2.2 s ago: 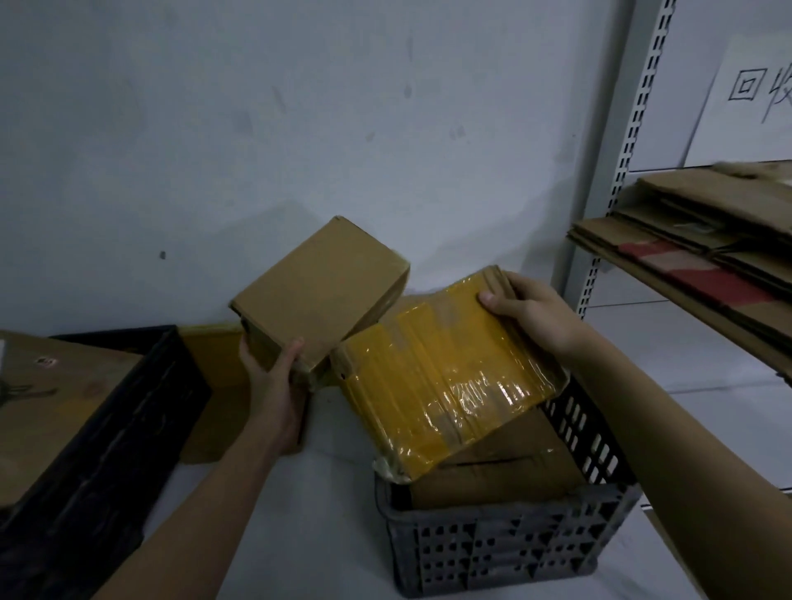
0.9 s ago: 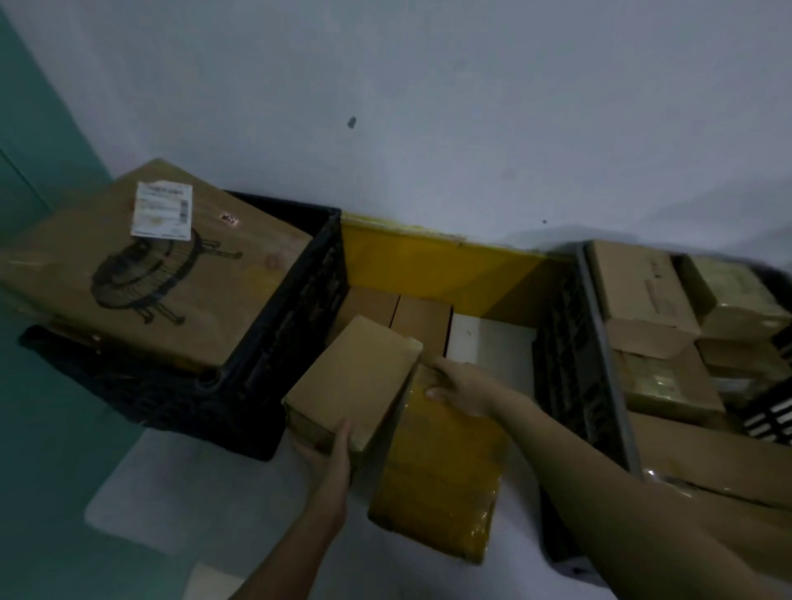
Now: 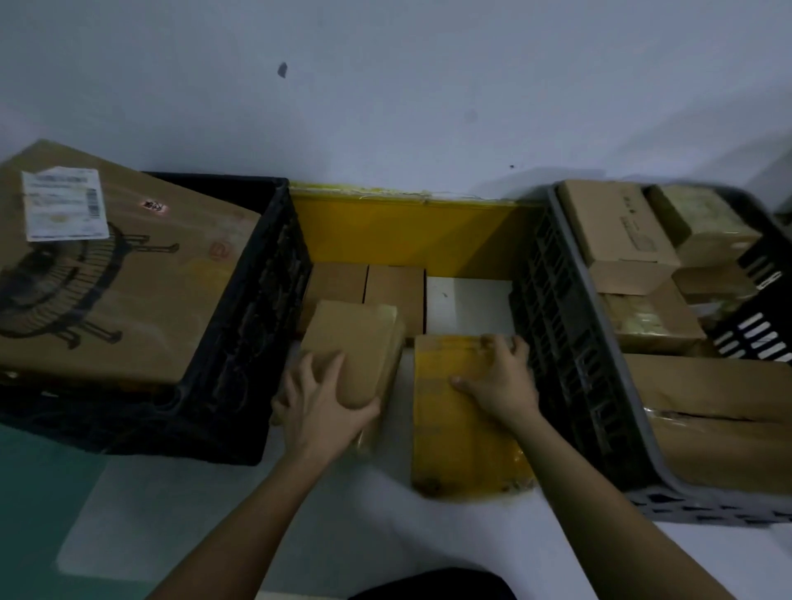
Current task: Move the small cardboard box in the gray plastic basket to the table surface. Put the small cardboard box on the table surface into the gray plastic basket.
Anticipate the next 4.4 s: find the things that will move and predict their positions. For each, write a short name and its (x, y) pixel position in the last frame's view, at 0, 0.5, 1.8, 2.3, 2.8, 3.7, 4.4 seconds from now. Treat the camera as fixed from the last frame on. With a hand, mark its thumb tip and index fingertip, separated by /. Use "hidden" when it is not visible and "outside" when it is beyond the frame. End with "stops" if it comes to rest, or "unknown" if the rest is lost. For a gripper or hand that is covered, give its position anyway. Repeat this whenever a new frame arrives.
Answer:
plain brown cardboard box: (350, 361) (319, 297) (325, 278) (320, 282) stops
yellow taped box: (470, 414) (449, 331) (404, 282) stops
small box with printed text: (616, 235) (616, 235) (616, 235) (616, 235) (616, 235) (639, 232) (644, 224)
left hand: (379, 400)/(340, 354) (356, 306)/(325, 286) (366, 290)/(352, 283) (438, 238)/(422, 225) (599, 247)/(575, 227) (654, 283)/(649, 232) (647, 263)/(660, 216)
right hand: (450, 379)/(483, 341) (437, 290)/(465, 264) (382, 313)/(387, 267) (468, 252)/(470, 243) (647, 236)/(641, 231) (687, 239)/(715, 210) (689, 234)/(724, 207)

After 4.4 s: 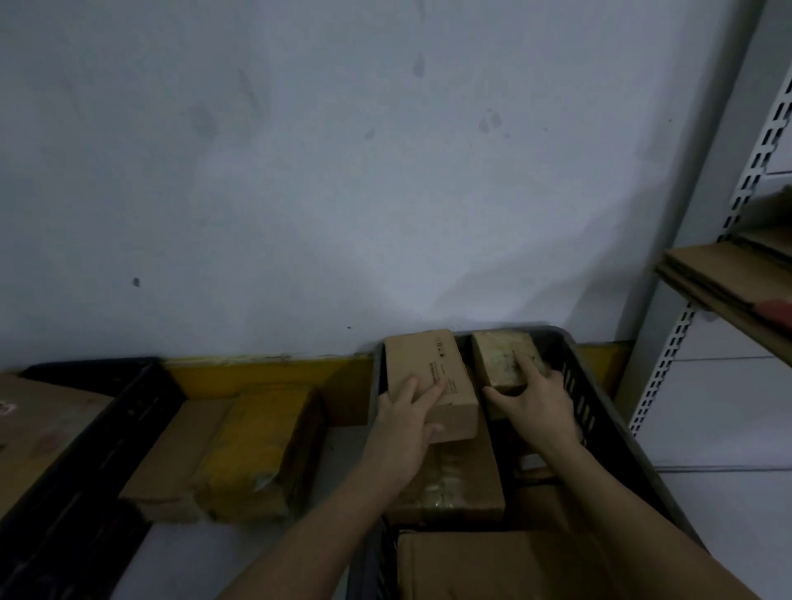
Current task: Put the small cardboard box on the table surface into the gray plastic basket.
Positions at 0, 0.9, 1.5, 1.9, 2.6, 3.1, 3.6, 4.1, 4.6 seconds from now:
small box with printed text: (431, 384) (319, 447) (341, 445) (333, 482) stops
small tape-wrapped box: (507, 364) (365, 351) (335, 369) (318, 367) (336, 419) (325, 422) (326, 431) stops
large box with split seam: (501, 569) (501, 569) (501, 569) (501, 569) (501, 569) (501, 569) (501, 569) (501, 569) outside
left hand: (438, 423)/(441, 375) (310, 495)/(320, 447) (335, 492)/(341, 443) (266, 438)/(268, 422) (257, 459)/(257, 430) (259, 457)/(261, 431) (306, 448)/(312, 418) (479, 566)/(486, 528) outside/(474, 528)
right hand: (484, 386)/(522, 353) (339, 374)/(389, 335) (301, 404)/(343, 354) (274, 399)/(326, 357) (300, 443)/(333, 419) (300, 451)/(321, 424) (369, 417)/(360, 404) (586, 528)/(596, 507) (592, 570)/(602, 526)

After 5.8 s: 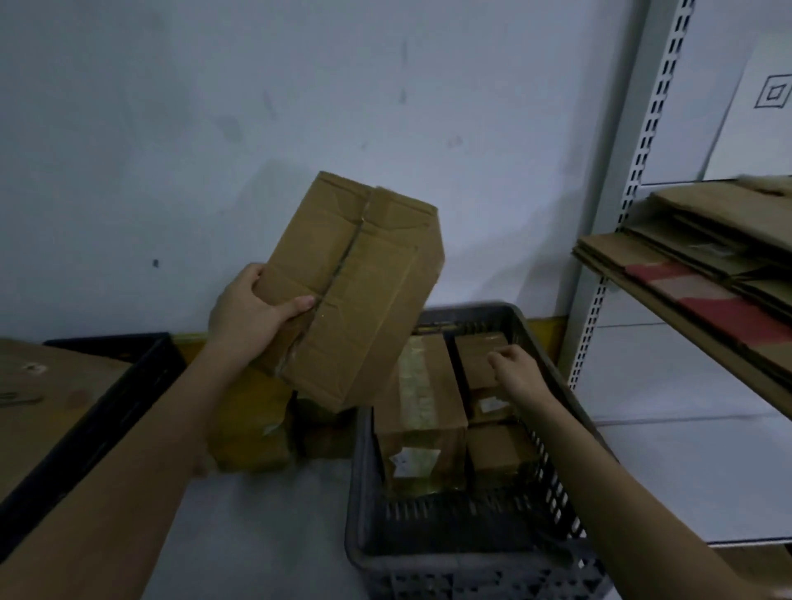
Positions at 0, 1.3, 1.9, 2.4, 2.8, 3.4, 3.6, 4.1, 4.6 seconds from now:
large box with split seam: (350, 291) (206, 379) (74, 449) (83, 560) outside outside outside (71, 548) (62, 551)
large box with wide tape strip: (418, 408) (422, 360) (227, 335) (253, 468) (253, 569) (229, 583) (225, 564) (224, 523) (222, 524)
left hand: (317, 294)/(284, 273) (184, 384)/(146, 366) (47, 465)/(20, 441) (59, 572)/(33, 553) outside outside outside/(122, 586) (110, 586)/(133, 537) (110, 547)/(134, 532)
right hand: (490, 351)/(489, 356) (447, 366)/(473, 347) (275, 402)/(306, 354) (282, 494)/(320, 461) (275, 588)/(313, 556) outside/(244, 562) outside/(237, 549) (193, 560)/(232, 509) (186, 549)/(223, 505)

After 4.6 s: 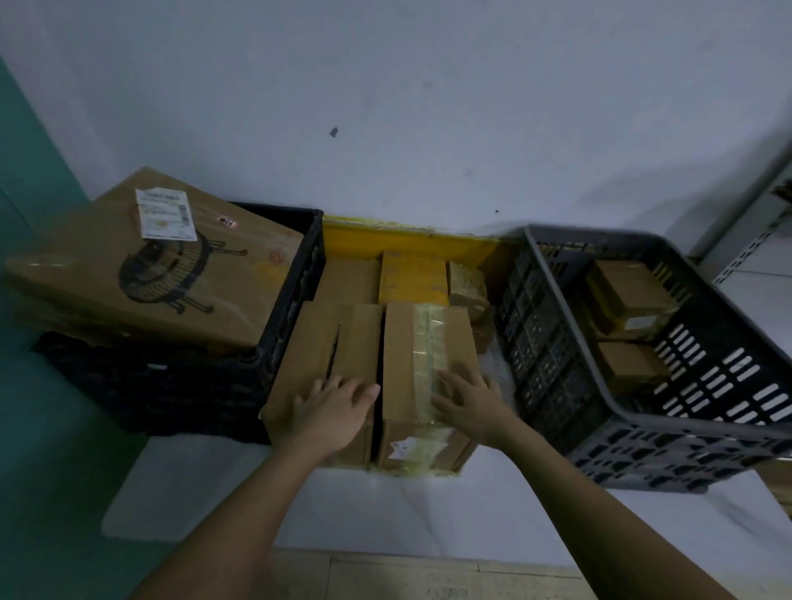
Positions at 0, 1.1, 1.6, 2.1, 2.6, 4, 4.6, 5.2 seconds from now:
large box with split seam: (325, 381) (340, 347) stops
large box with wide tape strip: (428, 384) (426, 348) stops
small brown box with white label: (631, 297) (631, 297) (627, 284) (612, 281) (563, 289) (448, 215) (354, 252) (344, 261)
taped box with shipping label: (613, 332) (613, 332) (613, 332) (613, 332) (602, 312) (555, 218) (432, 254) (401, 263)
left hand: (373, 383)/(361, 378) (663, 294)/(643, 269) (660, 321)/(626, 274) (632, 312)/(612, 280) (593, 308)/(575, 271) (472, 247)/(446, 199) (362, 274)/(351, 233) (341, 286)/(350, 263)
right hand: (432, 394)/(440, 367) (705, 287)/(708, 272) (679, 275)/(678, 257) (665, 257)/(659, 249) (598, 314)/(623, 307) (601, 210)/(595, 221) (456, 237)/(464, 243) (396, 280)/(397, 252)

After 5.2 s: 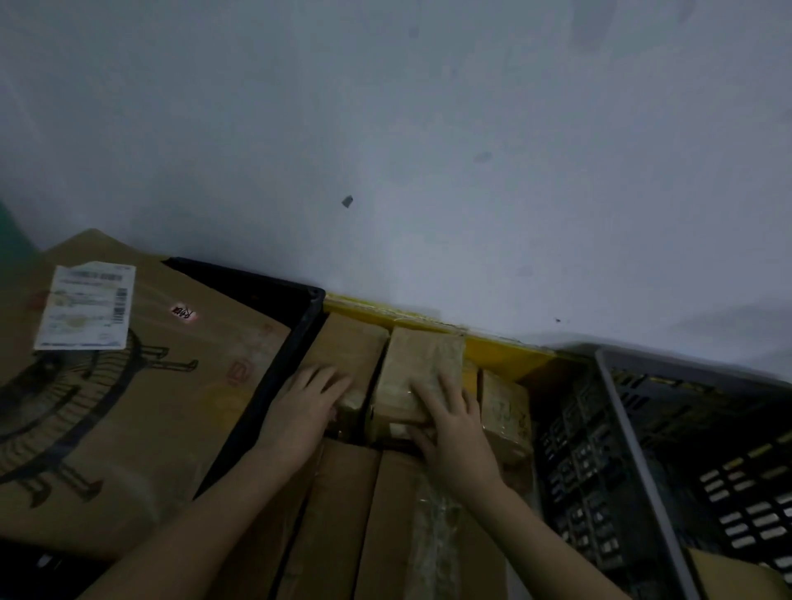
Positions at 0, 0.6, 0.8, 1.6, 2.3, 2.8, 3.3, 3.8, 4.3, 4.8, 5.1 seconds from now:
small narrow brown box: (736, 578) (736, 578) (736, 578) (736, 578) outside outside (724, 436) (529, 392) (514, 395) (522, 404) (531, 398)
left hand: (328, 408)/(347, 375) (339, 399)/(354, 362) (375, 356)/(377, 335) (754, 441)/(698, 401) (695, 571)/(664, 559) (706, 549)/(677, 542) (685, 406)/(681, 396) (483, 499)/(471, 463) (480, 511)/(473, 475) (470, 510)/(468, 460) (414, 527)/(416, 484)
right hand: (404, 425)/(411, 378) (420, 402)/(422, 360) (478, 386)/(475, 358) (765, 461)/(744, 439) outside/(689, 533) outside/(707, 540) outside/(768, 391) (552, 360)/(570, 345) (511, 368)/(548, 356) (534, 421)/(543, 394) (469, 450)/(474, 428)

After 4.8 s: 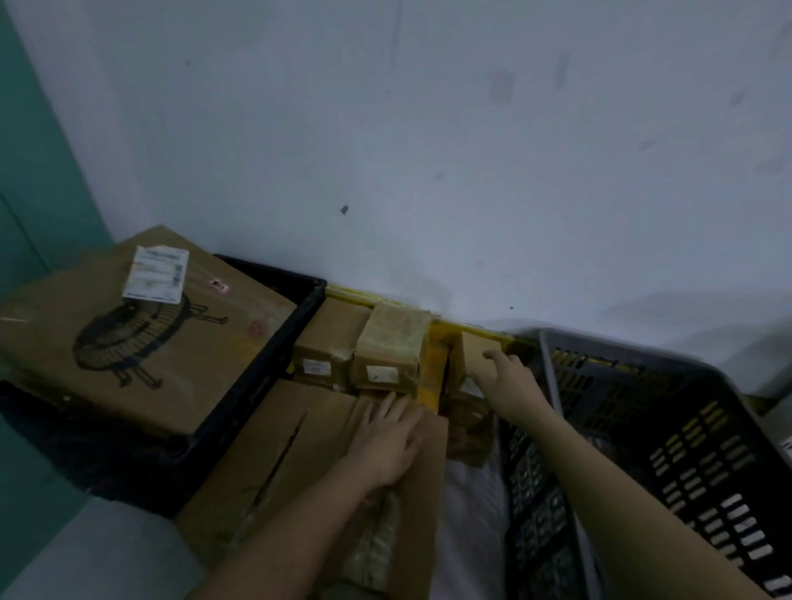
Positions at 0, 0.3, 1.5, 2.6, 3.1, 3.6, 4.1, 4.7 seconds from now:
taped box with shipping label: (391, 349) (391, 349) (400, 324) (406, 326) (413, 324) (514, 334) (647, 398) (554, 439)
left hand: (420, 432)/(423, 400) (370, 422)/(376, 399) (341, 310)/(348, 321) (370, 299)/(361, 287) (385, 316)/(374, 287) (434, 326)/(439, 317) (574, 385)/(554, 365) (559, 415)/(547, 369)
right hand: (473, 368)/(485, 354) (416, 379)/(425, 369) (435, 348)/(425, 348) (432, 357)/(448, 328) (435, 349)/(455, 321) (542, 362)/(556, 347) (679, 417)/(696, 405) (564, 464)/(582, 442)

